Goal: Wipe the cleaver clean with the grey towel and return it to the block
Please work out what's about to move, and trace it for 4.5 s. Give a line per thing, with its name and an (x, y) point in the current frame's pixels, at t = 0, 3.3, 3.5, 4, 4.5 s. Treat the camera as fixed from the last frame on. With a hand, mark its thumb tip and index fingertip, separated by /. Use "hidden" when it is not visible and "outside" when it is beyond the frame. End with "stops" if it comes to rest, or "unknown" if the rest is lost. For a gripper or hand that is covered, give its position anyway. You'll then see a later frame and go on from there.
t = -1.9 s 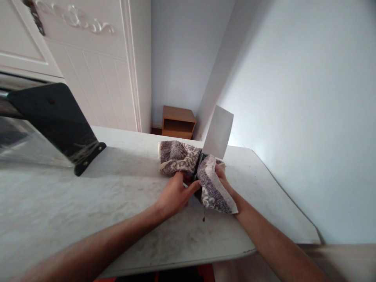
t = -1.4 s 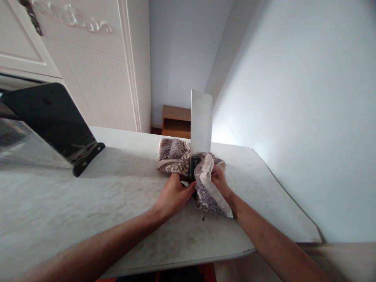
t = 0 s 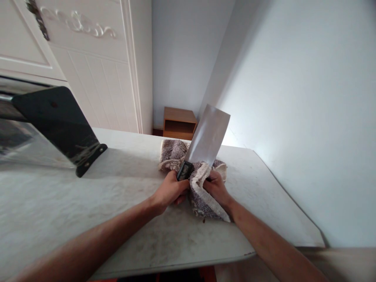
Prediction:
steel cleaver with black handle: (203, 144) (172, 156) (162, 161) (159, 168) (159, 172)
grey patterned towel: (201, 179) (215, 176) (210, 173) (209, 172) (207, 170)
left hand: (194, 185)/(185, 184) (137, 134)/(137, 136) (126, 128)/(120, 142) (128, 137)/(115, 150) (122, 140)/(110, 154)
right hand: (194, 180)/(194, 183) (211, 167)/(209, 165) (203, 176)/(202, 170) (203, 177)/(205, 172) (208, 173)/(209, 170)

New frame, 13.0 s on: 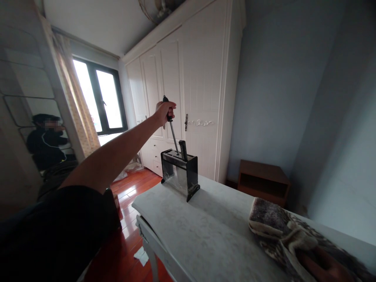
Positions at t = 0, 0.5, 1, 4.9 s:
grey patterned towel: hidden (300, 244) (300, 248) (331, 261)
honing steel with black handle: (172, 130) (170, 129) (183, 152) (278, 232)
left hand: (176, 108)/(174, 105) (178, 107)/(174, 101) (196, 128)/(195, 124) (263, 231)/(250, 233)

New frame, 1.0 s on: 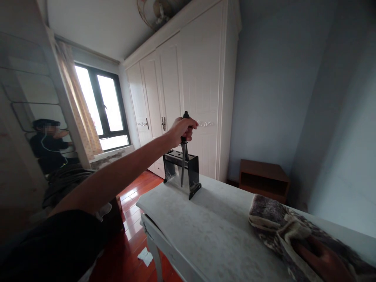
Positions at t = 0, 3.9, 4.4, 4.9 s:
grey patterned towel: (295, 237) (323, 247) (312, 245) (302, 242)
honing steel with black handle: (184, 151) (274, 223) (275, 224) (304, 230)
left hand: (196, 128)/(195, 125) (260, 223)/(249, 226) (260, 223)/(252, 227) (268, 227)/(259, 241)
right hand: (294, 237)/(293, 239) (341, 237)/(333, 245) unknown

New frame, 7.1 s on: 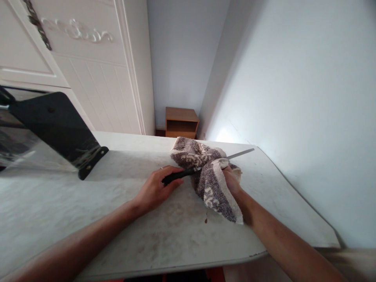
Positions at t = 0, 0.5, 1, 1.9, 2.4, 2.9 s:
honing steel with black handle: (209, 164) (209, 166) (210, 165) (224, 180) (225, 176) (222, 169)
left hand: (182, 179)/(183, 172) (183, 177)/(183, 169) (180, 174)/(183, 174) (185, 178)/(184, 184) (185, 176)/(183, 187) (184, 178)/(185, 176)

